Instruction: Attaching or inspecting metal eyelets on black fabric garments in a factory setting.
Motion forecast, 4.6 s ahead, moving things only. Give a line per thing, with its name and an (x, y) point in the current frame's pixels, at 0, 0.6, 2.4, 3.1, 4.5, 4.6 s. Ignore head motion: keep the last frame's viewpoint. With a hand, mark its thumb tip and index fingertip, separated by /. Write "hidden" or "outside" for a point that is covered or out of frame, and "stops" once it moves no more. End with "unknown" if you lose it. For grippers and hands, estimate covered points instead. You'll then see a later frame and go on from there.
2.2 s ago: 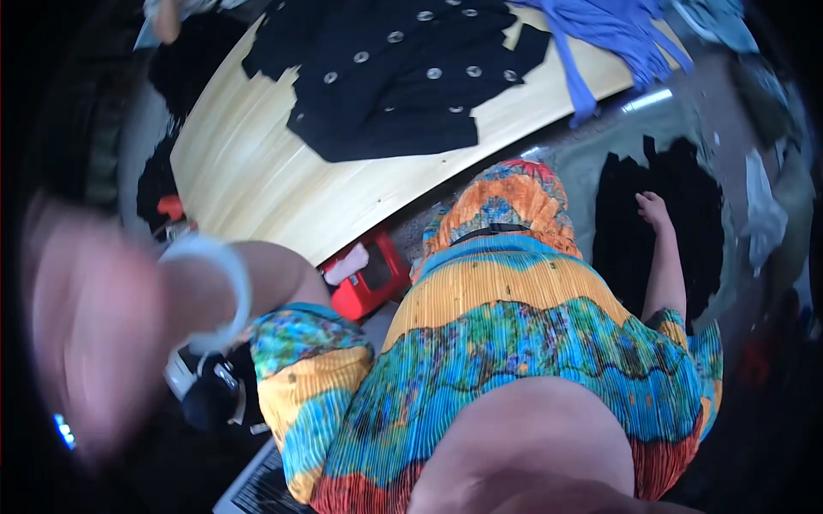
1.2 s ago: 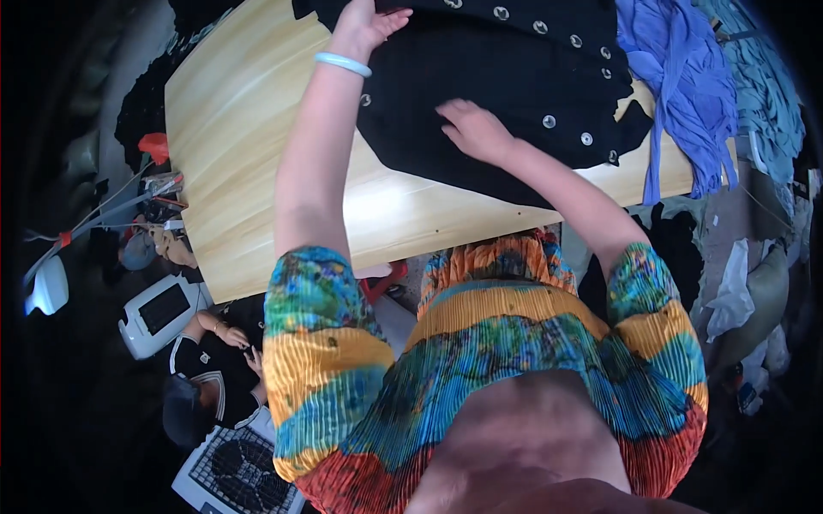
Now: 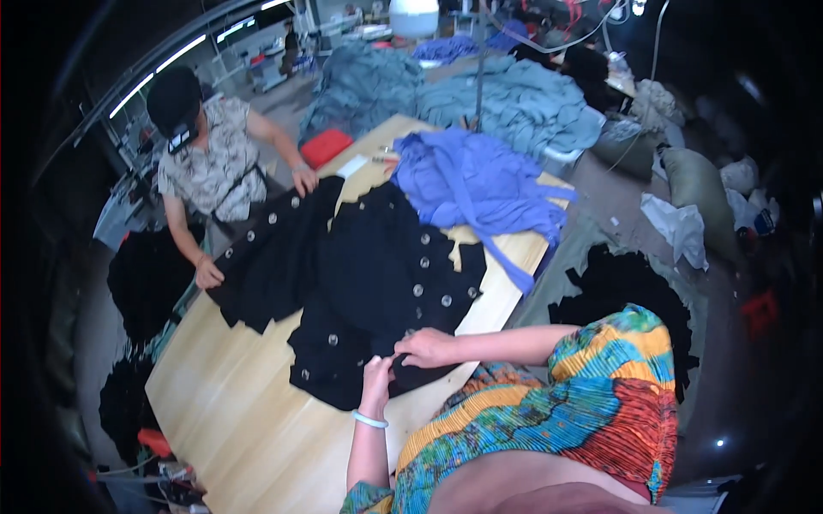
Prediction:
black buttoned garment: (379, 296) (379, 294) (381, 312) (376, 299) (365, 290) (357, 288)
left hand: (390, 358)/(386, 364) (402, 342)/(400, 351) (407, 355)/(398, 360) (397, 376)/(390, 375) (284, 338)/(284, 331) (274, 347)/(274, 335)
right hand: (406, 367)/(400, 358) (414, 349)/(413, 339) (405, 345)/(404, 346) (403, 364)/(403, 363) (433, 295)/(431, 287) (439, 271)/(436, 264)

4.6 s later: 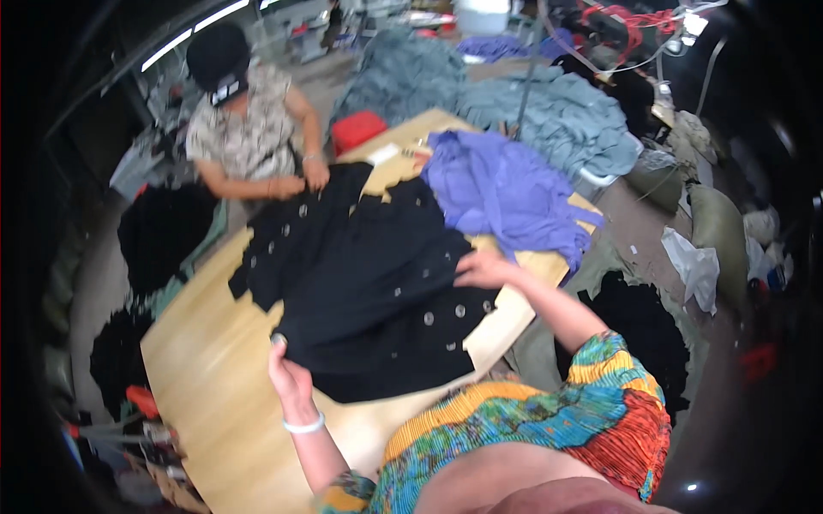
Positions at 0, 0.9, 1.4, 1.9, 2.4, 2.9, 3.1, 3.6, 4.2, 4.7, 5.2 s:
black buttoned garment: (373, 289) (381, 324) (371, 329) (386, 320) (388, 321) (389, 323) (387, 322) (389, 324) (389, 324) (392, 321) (390, 311)
left hand: (280, 341)/(282, 328) (306, 400)/(306, 390) (308, 436)/(306, 415) (360, 382)/(357, 384) (374, 353)/(356, 348) (380, 351)/(371, 352) (377, 348)/(373, 345) (379, 350)/(371, 344) (373, 362)/(368, 355) (370, 366)/(361, 355) (394, 332)/(377, 331)
right hand: (460, 285)/(458, 277) (431, 302)/(429, 295) (454, 233)/(445, 223) (431, 271)/(431, 265) (395, 360)/(390, 352) (392, 354)/(386, 351) (390, 357)/(384, 352) (392, 353)/(386, 345) (389, 352)/(386, 353) (400, 343)/(396, 339) (409, 333)/(403, 332)

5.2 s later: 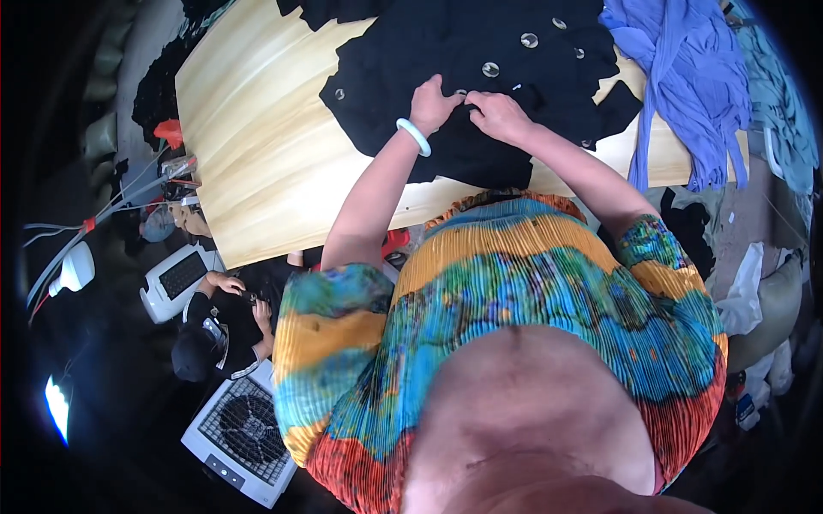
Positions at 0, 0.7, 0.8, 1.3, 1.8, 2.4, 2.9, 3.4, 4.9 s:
black buttoned garment: (469, 71) (469, 70) (468, 70) (469, 70) (465, 73) (472, 69) (494, 48) (489, 42) (488, 64)
left hand: (462, 97)/(441, 86) (460, 88)/(460, 89) (460, 88)/(459, 89) (461, 98)/(455, 81) (444, 107)/(443, 94) (485, 95)/(477, 76) (479, 87)/(480, 85) (479, 96)/(483, 80) (518, 88)/(511, 79)
right hand: (477, 110)/(472, 104) (474, 103)/(473, 89) (476, 101)/(475, 86) (479, 98)/(479, 95) (466, 109)/(464, 98) (502, 111)/(498, 102) (490, 102)/(494, 91) (494, 99)/(499, 96) (531, 107)/(529, 96)

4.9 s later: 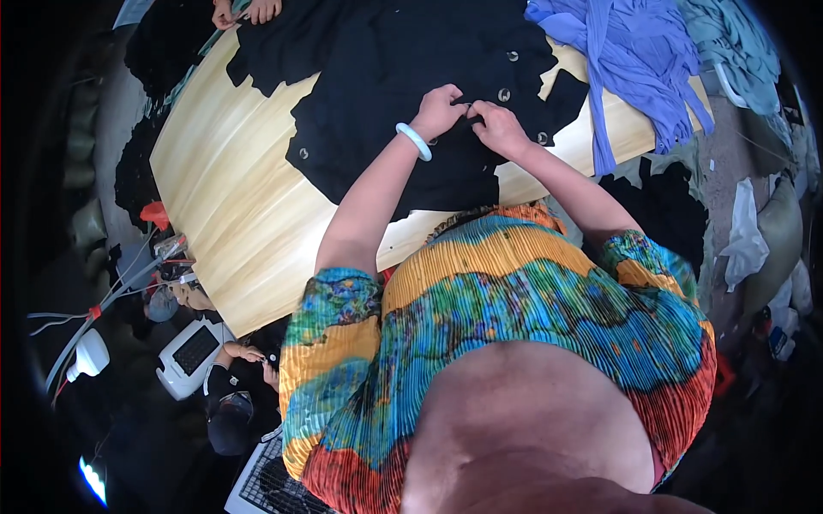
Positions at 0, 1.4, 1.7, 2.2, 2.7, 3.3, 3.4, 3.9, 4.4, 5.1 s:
black buttoned garment: (431, 93) (421, 97) (423, 96) (425, 97) (425, 95) (427, 99) (428, 99) (402, 127) (415, 150) (516, 255)
left hand: (464, 108)/(456, 100) (413, 134)/(407, 119) (455, 117)/(442, 107) (450, 109)/(446, 105) (458, 119)/(451, 112) (447, 123)/(453, 111) (448, 128)/(455, 116) (440, 150)/(424, 129) (381, 190)/(365, 171) (495, 299)/(501, 297)
right hand: (480, 122)/(475, 113) (463, 130)/(463, 120) (472, 126)/(467, 120) (469, 121)/(466, 112) (468, 115)/(470, 106) (470, 121)/(465, 107) (469, 127)/(465, 109) (465, 138)/(456, 135) (632, 208)/(606, 179) (486, 272)/(517, 246)

